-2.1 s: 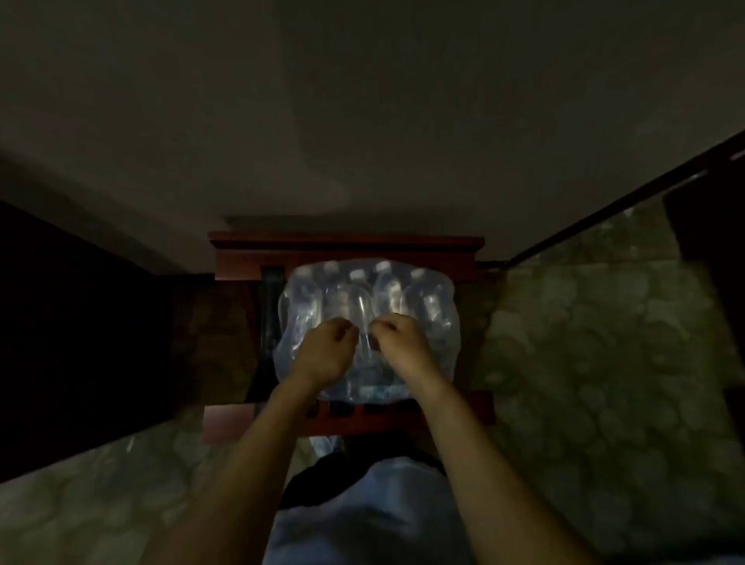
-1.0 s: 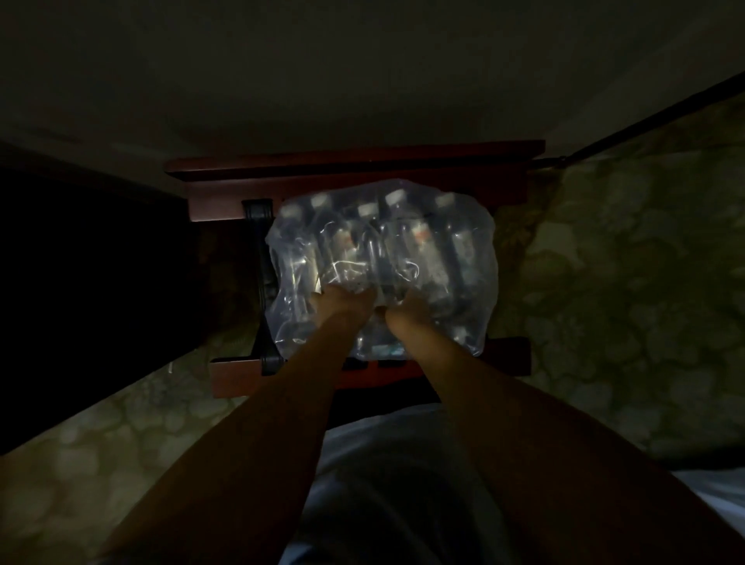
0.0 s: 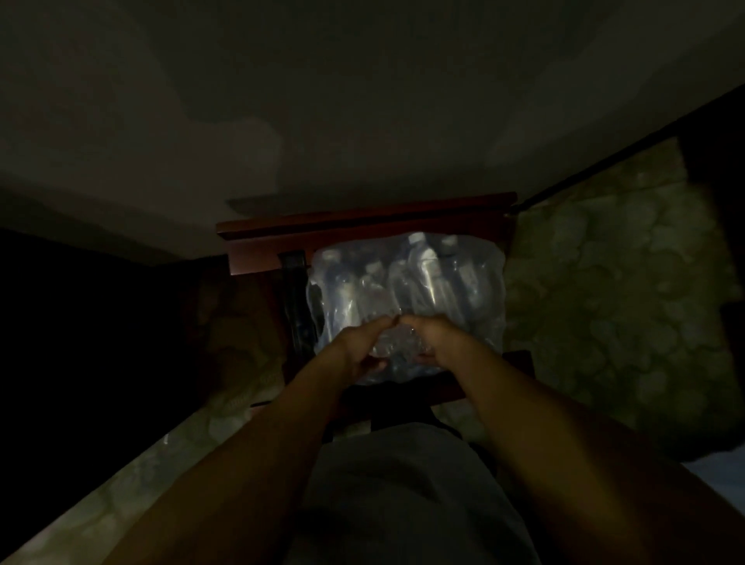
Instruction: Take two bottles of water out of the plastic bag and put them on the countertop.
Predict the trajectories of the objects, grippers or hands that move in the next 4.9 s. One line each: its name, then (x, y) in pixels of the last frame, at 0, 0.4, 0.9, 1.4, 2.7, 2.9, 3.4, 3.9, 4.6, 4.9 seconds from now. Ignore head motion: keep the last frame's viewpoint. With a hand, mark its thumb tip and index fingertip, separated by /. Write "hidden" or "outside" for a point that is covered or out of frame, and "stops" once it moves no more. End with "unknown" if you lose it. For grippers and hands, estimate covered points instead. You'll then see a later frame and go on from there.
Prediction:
clear water bottle with white cap: (378, 317) (365, 366) (244, 371) outside hidden hidden hidden hidden hidden hidden
clear water bottle with white cap: (407, 305) (402, 334) (306, 380) outside hidden hidden hidden hidden hidden hidden
left hand: (397, 317)/(392, 331) (383, 345)/(388, 366) (281, 417)/(296, 411) outside unknown
right hand: (392, 317)/(400, 327) (389, 327)/(419, 336) (269, 356)/(318, 378) outside/(43, 513) unknown

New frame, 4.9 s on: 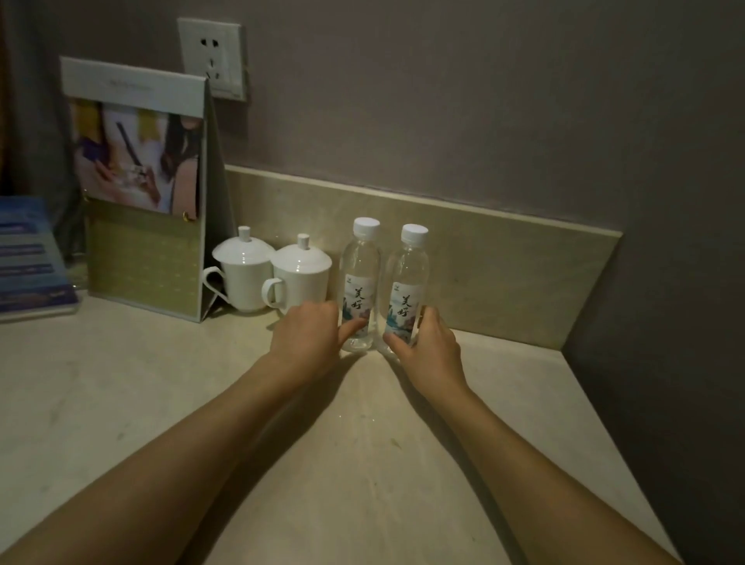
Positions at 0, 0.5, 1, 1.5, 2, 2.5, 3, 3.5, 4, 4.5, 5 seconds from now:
clear water bottle with white cap: (360, 285) (353, 277) (349, 270) (350, 266) (351, 265) (353, 265) (350, 267) (350, 267) (350, 267) hidden hidden
clear water bottle with white cap: (405, 291) (397, 282) (392, 276) (391, 272) (391, 271) (393, 272) (390, 275) (390, 275) (390, 275) hidden hidden
left hand: (363, 317)/(337, 321) (358, 303)/(333, 310) (351, 296)/(329, 304) (351, 292)/(334, 303) (352, 292)/(334, 302) (352, 293)/(335, 302) (345, 311)/(337, 322) (516, 347)/(502, 376) outside outside outside
right hand: (385, 331)/(411, 317) (376, 319)/(403, 308) (372, 312)/(398, 304) (372, 309)/(399, 300) (374, 307)/(397, 298) (373, 307)/(398, 299) (386, 314)/(408, 307) (564, 359)/(556, 355) outside outside outside

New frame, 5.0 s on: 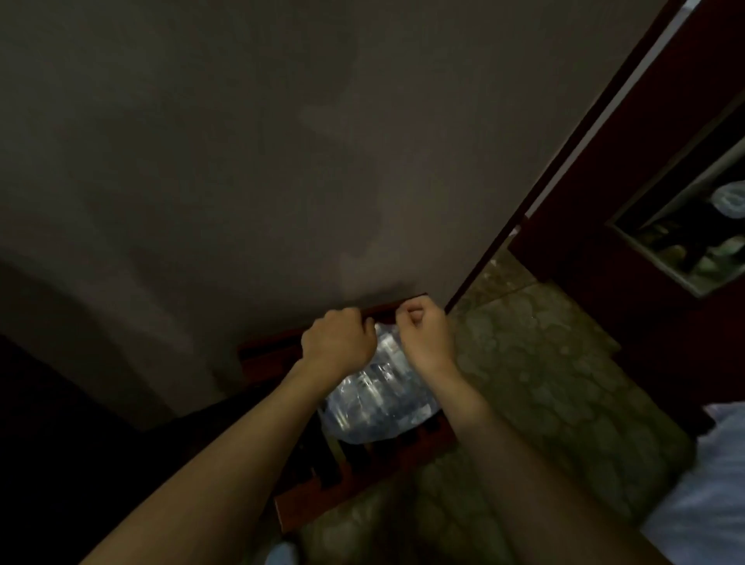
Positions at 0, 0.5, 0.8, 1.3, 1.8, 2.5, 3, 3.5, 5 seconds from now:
clear water bottle with white cap: hidden hidden hidden (343, 366) (343, 366) (350, 375) (366, 378) (380, 383) (353, 384)
clear water bottle with white cap: hidden (392, 342) (392, 342) (392, 342) (392, 342) (392, 342) (392, 342) (389, 369) (386, 370)
left hand: (371, 314)/(358, 324) (366, 342)/(361, 354) (378, 357)/(377, 377) (370, 383)/(355, 389) (364, 377)/(343, 387) (369, 374)/(363, 393) (378, 367)/(379, 389) (380, 366)/(385, 386) (369, 370)/(378, 389)
right hand: (401, 308)/(398, 309) (391, 339)/(388, 341) (391, 352)/(395, 359) (380, 386)/(377, 384) (376, 391)/(378, 391) (379, 393)/(384, 400) (388, 389)/(407, 370) (379, 376)/(377, 388) (369, 349)/(375, 368)

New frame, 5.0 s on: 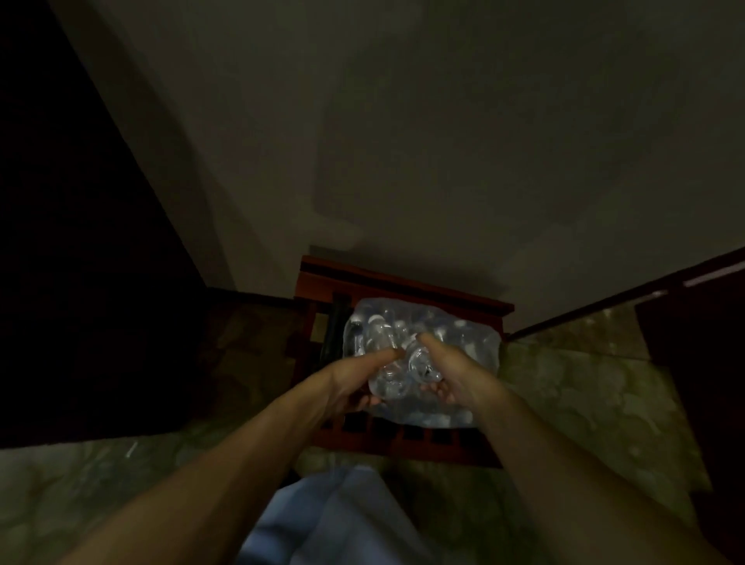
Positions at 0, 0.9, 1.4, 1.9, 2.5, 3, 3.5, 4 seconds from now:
clear water bottle with white cap: (382, 353) (320, 202) hidden hidden hidden hidden hidden hidden
clear water bottle with white cap: (424, 359) (426, 147) outside hidden hidden hidden outside outside
left hand: (405, 350)/(404, 374) (426, 331)/(355, 222) unknown
right hand: (418, 328)/(413, 351) (426, 307)/(434, 204) unknown

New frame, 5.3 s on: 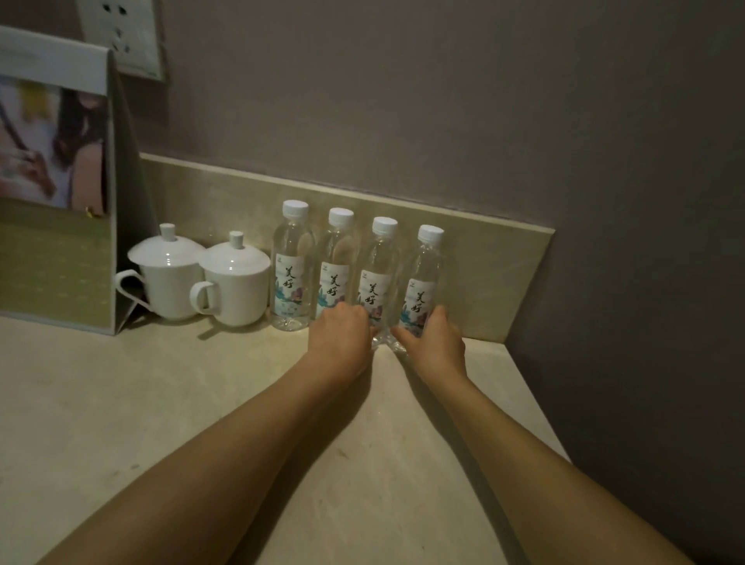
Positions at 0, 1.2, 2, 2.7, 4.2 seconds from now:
left hand: (374, 323)/(354, 322) (371, 321)/(355, 317) (375, 317)/(361, 325) (681, 385)/(632, 393) outside
right hand: (394, 324)/(424, 316) (394, 320)/(423, 310) (405, 320)/(430, 318) outside outside

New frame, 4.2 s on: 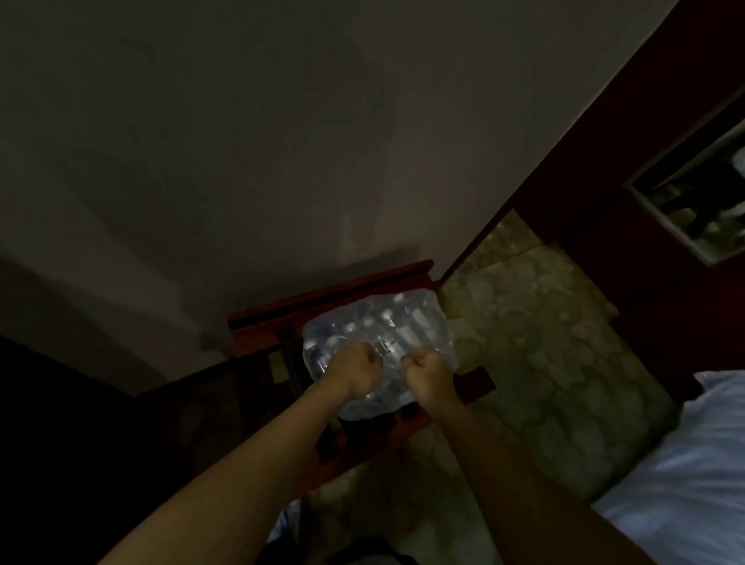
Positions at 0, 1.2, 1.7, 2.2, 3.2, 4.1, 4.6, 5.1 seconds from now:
clear water bottle with white cap: hidden (352, 355) (348, 363) (347, 364) (363, 373) (383, 379) (372, 405) (325, 306)
clear water bottle with white cap: hidden (367, 347) (367, 347) (366, 348) (362, 350) (401, 371) (402, 377) (374, 304)
left hand: (379, 351)/(372, 373) (379, 375)/(373, 386) (381, 374)/(378, 387) (375, 374)/(375, 388) (358, 364)/(379, 377) (387, 378)/(397, 386) (389, 437)/(398, 421) (373, 354)/(357, 324)
right hand: (405, 357)/(405, 360) (379, 363)/(386, 367) (377, 359)/(385, 369) (383, 372)/(383, 378) (368, 368)/(375, 378) (403, 361)/(402, 376) (408, 392)/(399, 389) (390, 345)/(361, 324)

